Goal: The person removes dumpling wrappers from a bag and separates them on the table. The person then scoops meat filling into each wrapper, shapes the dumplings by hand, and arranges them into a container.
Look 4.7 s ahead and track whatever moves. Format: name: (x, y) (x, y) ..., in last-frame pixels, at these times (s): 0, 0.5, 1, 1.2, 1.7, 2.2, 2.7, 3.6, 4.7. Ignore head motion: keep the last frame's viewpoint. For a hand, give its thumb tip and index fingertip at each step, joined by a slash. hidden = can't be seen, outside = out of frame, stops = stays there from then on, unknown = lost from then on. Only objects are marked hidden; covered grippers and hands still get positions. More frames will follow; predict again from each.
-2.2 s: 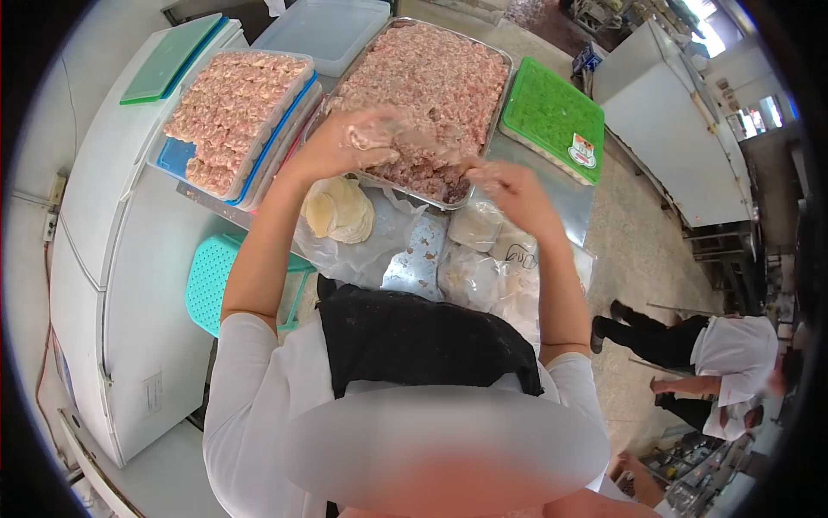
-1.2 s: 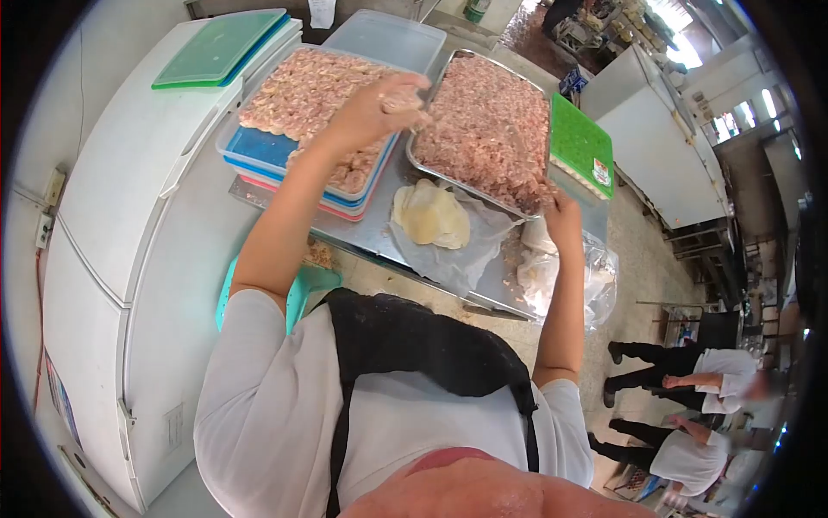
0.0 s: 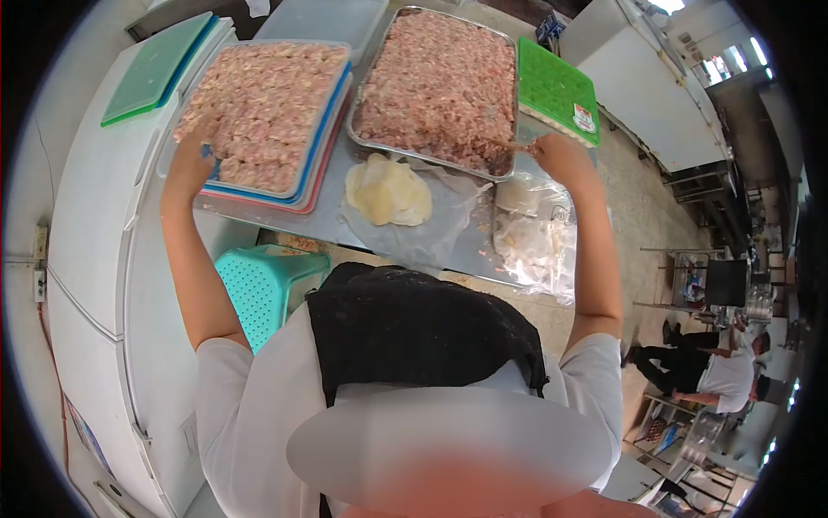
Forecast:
flat filling spatula: (510, 146) (511, 144) (481, 168) (473, 160) (461, 121) (475, 114) (529, 112) (494, 126) (490, 118)
round dumpling wrapper: hidden hidden (422, 166) (404, 164) (411, 92) (432, 88) (477, 94) (458, 104) (441, 106)
left hand: (208, 151)/(211, 112) (391, 197)/(377, 183) (415, 184)/(415, 168) (394, 149)/(402, 143) (372, 61)/(416, 66) (393, 53)/(433, 66) (478, 93)/(476, 65) (423, 76)/(442, 78) (463, 124)/(449, 109)
right hand: (533, 147)/(538, 152) (525, 146)/(527, 149) (499, 168)/(507, 170) (500, 169)/(496, 171) (482, 147)/(478, 133) (507, 145)/(498, 126) (558, 142)/(548, 133) (527, 140)/(522, 132) (522, 137)/(515, 125)

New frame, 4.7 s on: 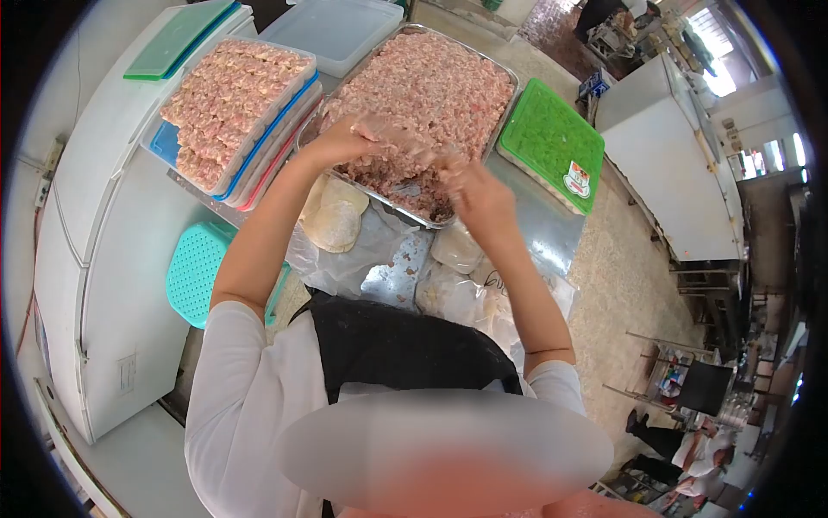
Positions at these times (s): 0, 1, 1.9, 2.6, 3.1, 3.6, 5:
flat filling spatula: (422, 154) (410, 169) (323, 237) (446, 206) (453, 189) (437, 203) (385, 162)
round dumpling wrapper: (373, 133) (336, 149) (170, 145) hidden hidden hidden hidden
round dumpling wrapper: hidden hidden hidden hidden hidden (321, 200) (348, 134)
left hand: (388, 156)/(387, 138) (347, 178)/(349, 130) (168, 149)/(178, 108) (174, 150)/(182, 123) (321, 206)/(319, 192) (335, 223)/(340, 200) (305, 92)/(351, 98)
right hand: (456, 183)/(451, 167) (446, 205)/(442, 188) (323, 267)/(324, 254) (465, 210)/(473, 217) (484, 206)/(487, 209) (466, 210)/(469, 213) (418, 195)/(419, 180)

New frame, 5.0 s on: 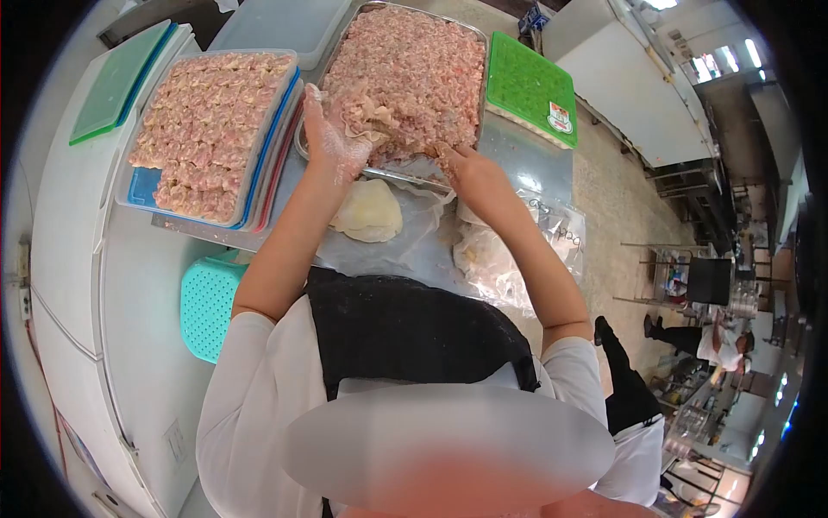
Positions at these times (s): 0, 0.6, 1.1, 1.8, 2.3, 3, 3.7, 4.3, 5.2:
flat filling spatula: (414, 142) (461, 125) (447, 126) (412, 148) (251, 171) (368, 172) (466, 172) (451, 182) (404, 137)
round dumpling wrapper: (366, 123) (408, 115) (379, 123) (326, 148) (174, 182) (155, 178) hidden hidden hidden
round dumpling wrapper: hidden hidden hidden hidden hidden hidden (334, 200) (329, 180) (349, 110)
left hand: (312, 89)/(357, 86) (423, 123)/(412, 80) (398, 134)/(389, 109) (347, 170)/(339, 136) (188, 205)/(186, 165) (156, 178)/(146, 146) (375, 216)/(370, 197) (317, 170)/(322, 160) (306, 86)/(352, 80)
right hand: (456, 167)/(452, 153) (501, 152)/(490, 147) (475, 144)/(468, 130) (459, 171)/(448, 150) (302, 202)/(295, 177) (386, 198)/(385, 189) (485, 169)/(488, 173) (479, 184)/(482, 186) (443, 169)/(438, 147)

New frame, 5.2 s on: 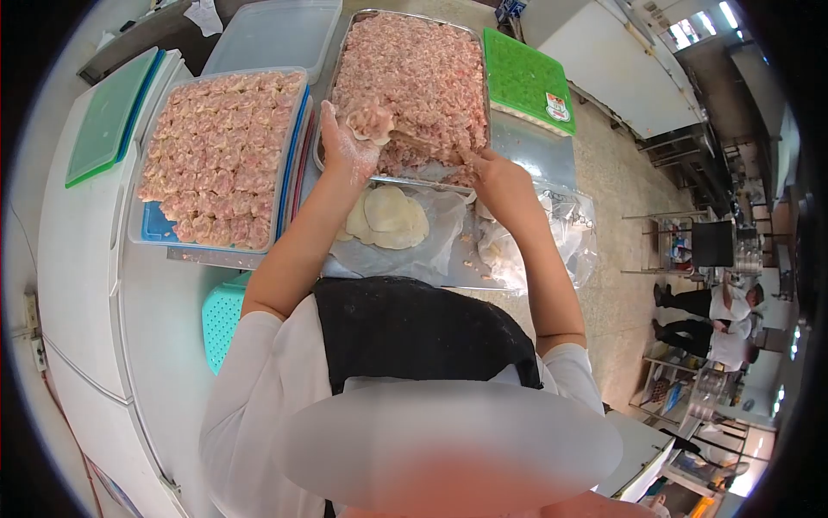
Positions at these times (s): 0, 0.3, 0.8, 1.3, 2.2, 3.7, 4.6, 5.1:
flat filling spatula: (430, 146) (435, 134) (479, 155) (458, 141) (416, 173) (460, 176) (489, 157) (465, 143)
round dumpling wrapper: (369, 123) (366, 119) (428, 134) (407, 130) (325, 185) (158, 200) hidden hidden
round dumpling wrapper: hidden hidden hidden hidden hidden hidden (363, 212) (396, 130)
left hand: (323, 103)/(367, 93) (323, 99)/(365, 95) (447, 148)/(445, 100) (421, 145)/(410, 125) (354, 205)/(342, 158) (157, 217)/(149, 183) (379, 218)/(378, 215) (384, 126)/(386, 117)
right hand: (470, 174)/(463, 153) (481, 169)/(471, 145) (519, 179)/(506, 169) (489, 157)/(478, 139) (478, 200)/(458, 170) (465, 183)/(465, 175) (519, 160)/(522, 162) (479, 158)/(470, 154)

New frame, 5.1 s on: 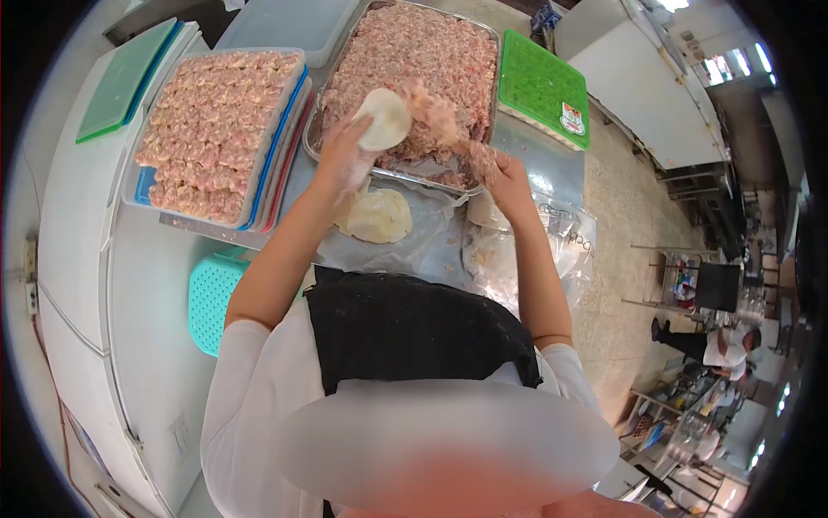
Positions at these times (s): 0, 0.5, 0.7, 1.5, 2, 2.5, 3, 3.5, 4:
flat filling spatula: (455, 140) (411, 137) (398, 114) (462, 154) (460, 124) (396, 160) (277, 176) (378, 213) (510, 127)
round dumpling wrapper: (382, 119) (363, 102) (351, 99) (397, 143) (381, 133) (312, 155) (136, 181) (148, 180) hidden
left hand: (368, 113)/(375, 106) (316, 70)/(365, 71) (317, 62)/(369, 70) (410, 167)/(411, 136) (406, 151)/(400, 109) (339, 185)/(336, 142) (148, 201)/(146, 168) (151, 177)/(140, 146) (198, 197)/(201, 165)
right hand: (468, 157)/(459, 153) (435, 173)/(435, 147) (452, 159)/(442, 125) (484, 170)/(471, 154) (507, 156)/(496, 139) (444, 184)/(436, 159) (314, 210)/(314, 191) (390, 246)/(386, 236) (528, 145)/(533, 151)

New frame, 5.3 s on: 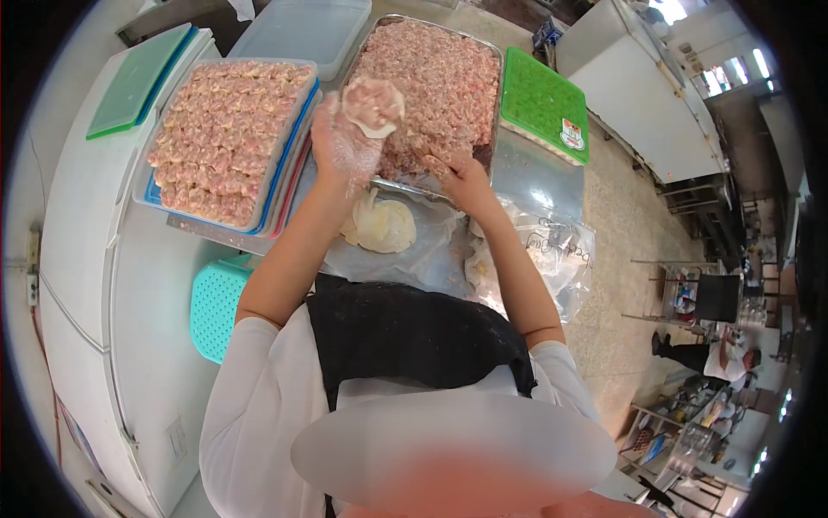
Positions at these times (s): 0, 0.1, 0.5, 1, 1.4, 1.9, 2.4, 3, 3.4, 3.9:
flat filling spatula: (419, 148) (418, 148) (416, 135) (435, 141) (431, 155) (471, 127) (473, 142) (455, 153) (468, 161) (378, 174)
round dumpling wrapper: (373, 107) (350, 108) (370, 119) (381, 129) (404, 129) (416, 117) (407, 143) (402, 141) (400, 156) (277, 183)
left hand: (328, 93)/(367, 87) (303, 93)/(346, 84) (352, 97)/(372, 99) (344, 98)/(378, 98) (360, 101)/(399, 101) (432, 128)/(423, 100) (423, 161)/(416, 123) (423, 152)/(415, 139) (425, 178)/(429, 135) (309, 212)/(304, 178)
right hand: (433, 162)/(431, 157) (442, 168)/(441, 156) (442, 160)/(442, 143) (478, 173)/(471, 155) (474, 181)/(464, 161) (510, 154)/(501, 146) (510, 159)/(503, 148) (493, 168)/(486, 152) (513, 185)/(506, 181) (436, 199)/(435, 181)

